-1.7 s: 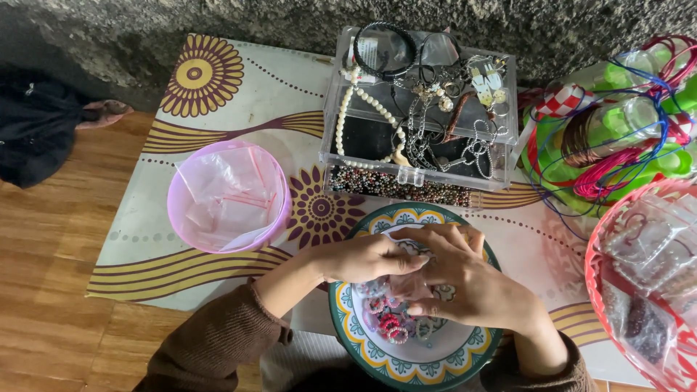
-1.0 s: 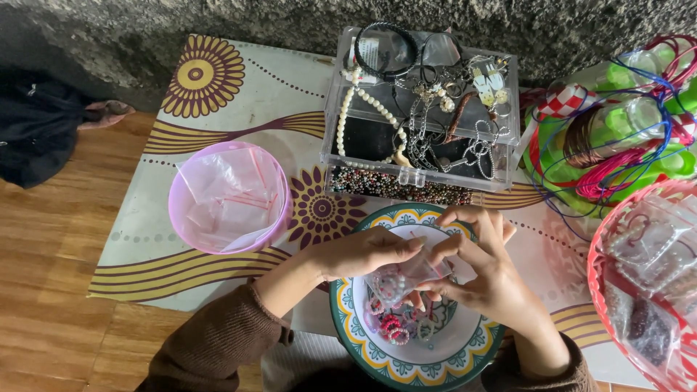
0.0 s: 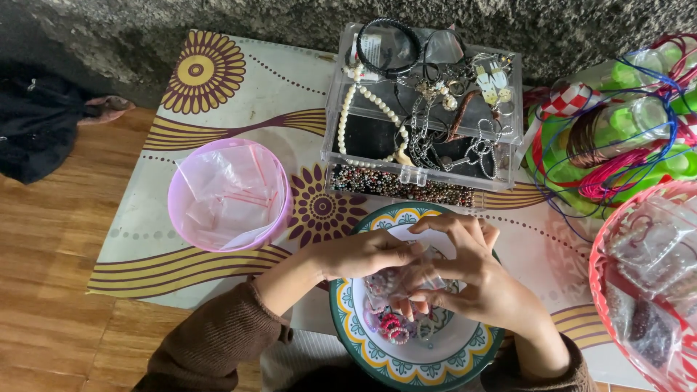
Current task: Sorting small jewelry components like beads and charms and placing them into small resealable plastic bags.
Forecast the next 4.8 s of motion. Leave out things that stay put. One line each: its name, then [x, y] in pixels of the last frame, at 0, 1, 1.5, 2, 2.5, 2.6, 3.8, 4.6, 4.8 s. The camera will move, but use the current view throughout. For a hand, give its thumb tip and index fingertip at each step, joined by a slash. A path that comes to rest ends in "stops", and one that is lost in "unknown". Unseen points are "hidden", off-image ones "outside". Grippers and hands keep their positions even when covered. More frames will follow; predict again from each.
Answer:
small clear zip bag with dark jewelry: [399, 280] [422, 230] [430, 238] [429, 239] [426, 242] [426, 242] [444, 244] outside outside
left hand: [413, 256]/[424, 280] [425, 245]/[439, 246] [424, 234]/[419, 225] [421, 238]/[413, 234] [418, 237]/[412, 238] [418, 238]/[411, 239] [441, 251]/[426, 248] outside outside
right hand: [421, 297]/[412, 286] [437, 246]/[445, 226] [439, 243]/[447, 234] [436, 246]/[444, 239] [434, 253]/[441, 251] [434, 254]/[443, 252] [456, 245]/[456, 239] outside outside

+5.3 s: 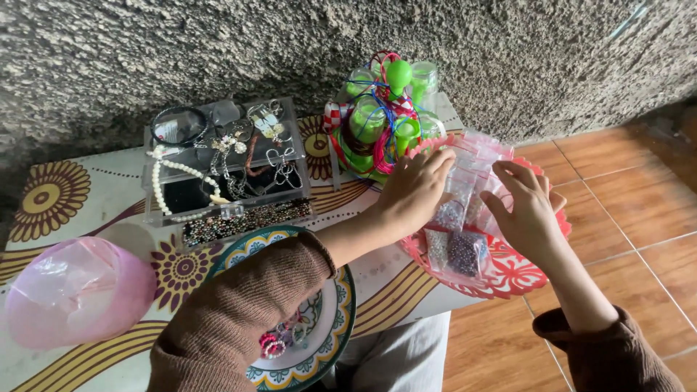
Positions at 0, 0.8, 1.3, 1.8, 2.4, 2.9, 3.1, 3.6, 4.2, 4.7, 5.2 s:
small clear zip bag with red seal: hidden hidden [48, 285] [129, 279] [224, 271] [217, 270] [207, 281] [207, 276] [238, 285] [235, 287] [226, 282]
red cord bracelet with white and pink beads: [315, 274] [315, 274] [315, 274] [315, 274] [315, 274] [303, 267] [299, 264] [286, 256] [294, 239] [269, 268] [258, 278]
left hand: [440, 182]/[449, 159] [41, 302]/[33, 306] [42, 294]/[31, 281] [97, 296]/[30, 265] [238, 297]/[215, 238] [221, 275]/[229, 258] [178, 286]/[243, 244] [186, 264]/[234, 246] [215, 287]/[270, 259] [218, 282]/[260, 262] [206, 269]/[259, 257]
right hand: [484, 194]/[496, 167] [154, 254]/[160, 257] [100, 249]/[95, 237] [73, 261]/[84, 251] [255, 235]/[257, 224] [284, 277]/[276, 270] [294, 290]/[283, 280] [277, 257]/[258, 237] [278, 244]/[278, 231] [254, 262]/[255, 252] [248, 278]/[246, 260]

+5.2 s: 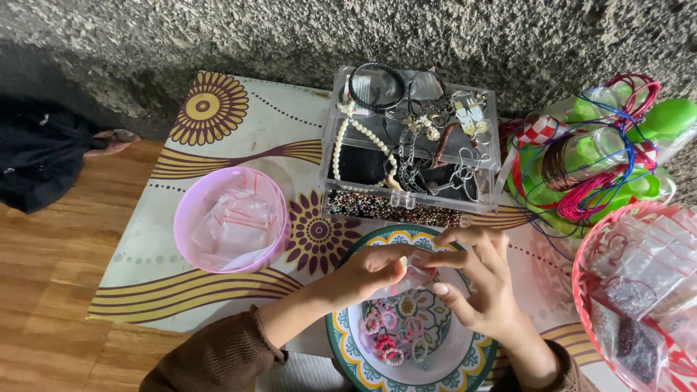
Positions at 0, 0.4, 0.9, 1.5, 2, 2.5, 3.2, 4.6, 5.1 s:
small clear zip bag with red seal: [401, 280] [406, 293] [404, 295] [401, 299] [403, 300] [402, 290] [402, 302] stops
red cord bracelet with white and pink beads: [409, 279] [401, 288] [391, 299] [391, 302] [391, 300] [390, 298] [390, 308] hidden hidden
left hand: [400, 264]/[432, 262] [415, 278]/[433, 286] [411, 266]/[422, 292] [412, 263]/[416, 301] [414, 276]/[396, 309] [408, 260]/[425, 295] [412, 266]/[434, 300] [419, 279]/[420, 308] [415, 277]/[422, 305]
right hand: [429, 286]/[425, 263] [405, 311]/[412, 294] [408, 311]/[414, 282] [422, 319]/[414, 288] [409, 329]/[427, 310] [438, 311]/[419, 287] [453, 318]/[414, 293] [418, 325]/[420, 301] [422, 324]/[431, 305]

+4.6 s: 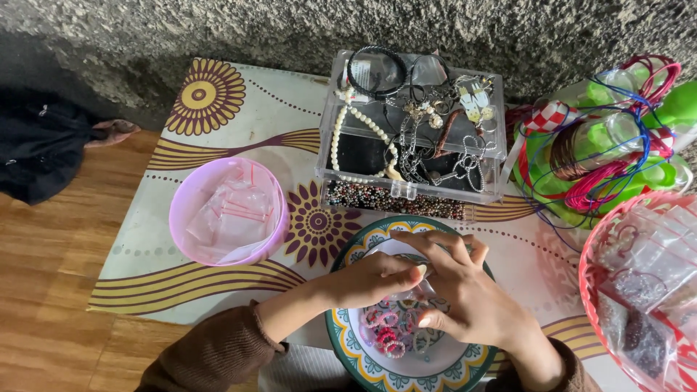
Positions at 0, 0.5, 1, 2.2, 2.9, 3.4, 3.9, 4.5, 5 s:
small clear zip bag with red seal: [407, 292] [405, 293] [392, 243] [422, 221] [425, 236] [415, 240] [418, 247] stops
red cord bracelet with white and pink beads: hidden hidden [380, 260] [418, 241] [419, 263] [412, 263] hidden hidden hidden
left hand: [418, 273]/[420, 301] [415, 271]/[422, 299] [381, 235]/[423, 229] [417, 262]/[420, 240] [418, 264]/[413, 256] [404, 246]/[404, 244] [406, 244]/[401, 245] [405, 246]/[396, 249] [415, 258]/[403, 255]
right hand: [417, 321]/[420, 295] [421, 320]/[431, 299] [464, 244]/[484, 187] [428, 262]/[428, 253] [429, 260]/[431, 255] [424, 262]/[428, 252] [435, 253]/[433, 243] [439, 253]/[440, 243] [424, 264]/[432, 260]

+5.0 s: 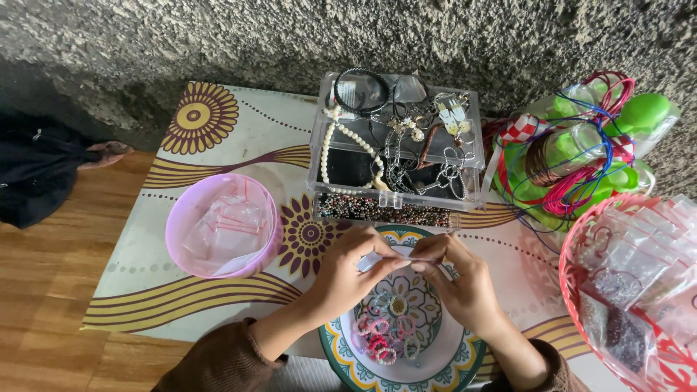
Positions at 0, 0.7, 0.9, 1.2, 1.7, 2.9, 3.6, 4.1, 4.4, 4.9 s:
small clear zip bag with red seal: [405, 257] [450, 294] [549, 367] outside [677, 294] hidden hidden hidden hidden [646, 311]
small clear zip bag with red seal: hidden hidden hidden hidden hidden hidden [195, 246] [202, 260] [360, 268] [421, 253]
red cord bracelet with white and pink beads: hidden hidden [540, 371] [601, 339] [663, 306] hidden hidden hidden hidden [645, 318]
left hand: [403, 264]/[392, 260] [442, 294]/[433, 286] [546, 336]/[534, 328] outside [678, 265]/[673, 242] [158, 284]/[150, 288] [157, 258]/[157, 241] [168, 273]/[178, 241] [334, 279]/[339, 257] [406, 255]/[394, 257]
right hand: [412, 269]/[419, 265] [458, 289]/[463, 285] [571, 339]/[576, 339] outside [693, 290]/[696, 273] [246, 251]/[219, 225] [212, 229]/[213, 226] [237, 241]/[222, 239] [387, 312]/[375, 306] [430, 255]/[437, 244]

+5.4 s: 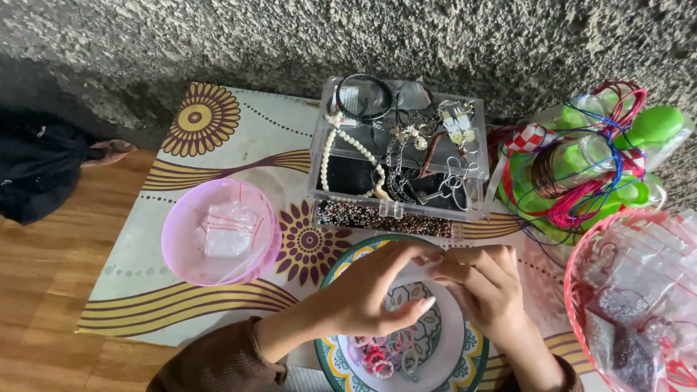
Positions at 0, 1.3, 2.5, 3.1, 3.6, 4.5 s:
small clear zip bag with red seal: [419, 266] [431, 251] [397, 254] stops
red and pink beaded rings: [377, 360] [377, 360] [377, 360] [389, 321] [412, 321] hidden
left hand: [424, 304]/[435, 255] [434, 270]/[421, 220] [418, 272]/[406, 225] stops
right hand: [433, 278]/[431, 272] [443, 263]/[430, 238] [394, 323]/[386, 317] [403, 327]/[387, 314] [413, 326]/[404, 295] [422, 292]/[415, 288]

